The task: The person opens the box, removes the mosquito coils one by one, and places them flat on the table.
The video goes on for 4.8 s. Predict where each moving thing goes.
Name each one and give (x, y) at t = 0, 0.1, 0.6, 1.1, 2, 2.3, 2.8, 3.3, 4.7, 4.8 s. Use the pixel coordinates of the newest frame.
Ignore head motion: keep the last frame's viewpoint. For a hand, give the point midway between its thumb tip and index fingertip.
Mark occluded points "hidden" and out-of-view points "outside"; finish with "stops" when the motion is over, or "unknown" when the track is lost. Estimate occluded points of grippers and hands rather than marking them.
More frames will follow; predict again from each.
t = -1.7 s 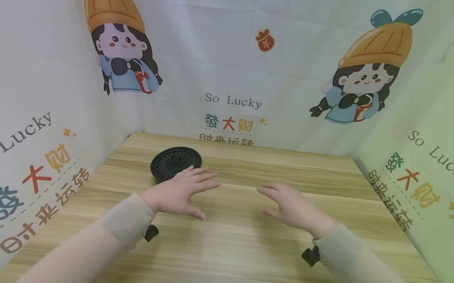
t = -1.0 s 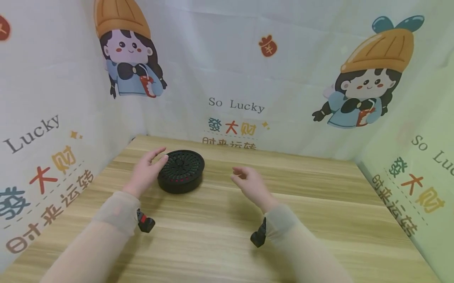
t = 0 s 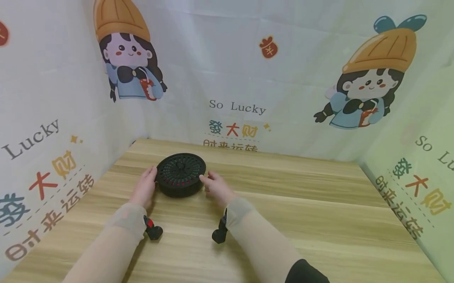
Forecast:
round black mosquito coil box: (181, 179) (181, 179) (182, 179) (199, 180) (238, 187) (240, 191) (243, 194) stops
black slotted lid: (181, 169) (181, 170) (182, 170) (198, 171) (238, 179) (241, 182) (243, 185) stops
left hand: (154, 164) (156, 164) (157, 166) (175, 167) (211, 176) (213, 179) (214, 182) (213, 182) (239, 177) (238, 176)
right hand: (201, 171) (201, 171) (196, 170) (214, 172) (250, 178) (253, 183) (257, 186) (259, 187) (257, 189) (257, 190)

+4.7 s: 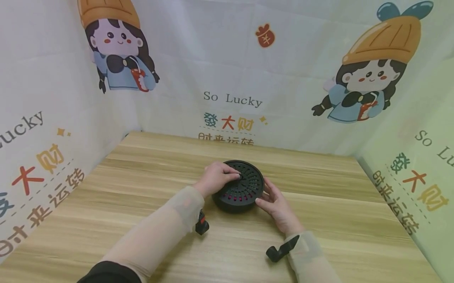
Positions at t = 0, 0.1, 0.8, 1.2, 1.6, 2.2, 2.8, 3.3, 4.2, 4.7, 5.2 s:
black slotted lid: (238, 182) (238, 181) (204, 167) (180, 169) (172, 175) (170, 178) stops
left hand: (234, 173) (233, 171) (200, 158) (179, 160) (171, 166) (169, 168) (178, 159) (202, 171) (213, 180) stops

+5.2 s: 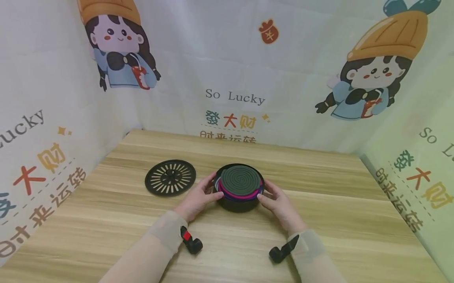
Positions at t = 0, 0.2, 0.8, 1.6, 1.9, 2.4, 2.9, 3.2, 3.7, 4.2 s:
right hand: (252, 184) (257, 176) (242, 163) (239, 168) (240, 168) (239, 168) (238, 165) (240, 167) stops

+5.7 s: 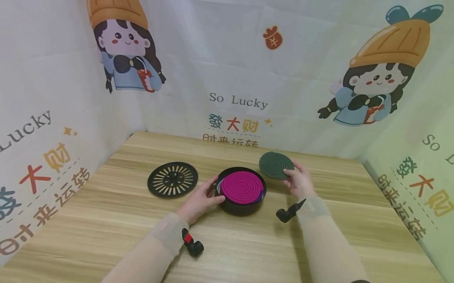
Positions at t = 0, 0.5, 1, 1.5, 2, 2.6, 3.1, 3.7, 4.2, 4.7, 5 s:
right hand: (278, 164) (277, 170) (278, 172) (277, 171) (275, 173) (276, 172) (259, 167) (249, 168) (247, 170) stops

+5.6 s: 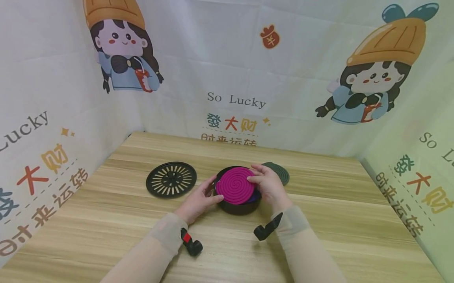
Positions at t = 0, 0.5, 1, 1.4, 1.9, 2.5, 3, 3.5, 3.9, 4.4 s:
magenta mosquito coil: (236, 186) (237, 185) (237, 185) (237, 186) (237, 186) (239, 182) (255, 174) (282, 170) (301, 171) (309, 177)
right hand: (243, 169) (239, 171) (241, 171) (241, 172) (242, 172) (244, 170) (260, 165) (286, 164) (303, 170) (310, 178)

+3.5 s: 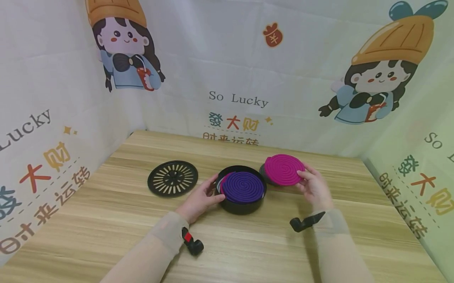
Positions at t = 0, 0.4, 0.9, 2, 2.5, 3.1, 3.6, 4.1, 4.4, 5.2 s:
magenta mosquito coil: (284, 170) (303, 171) (312, 177) hidden (309, 181) stops
right hand: (288, 164) (306, 170) (313, 178) unknown

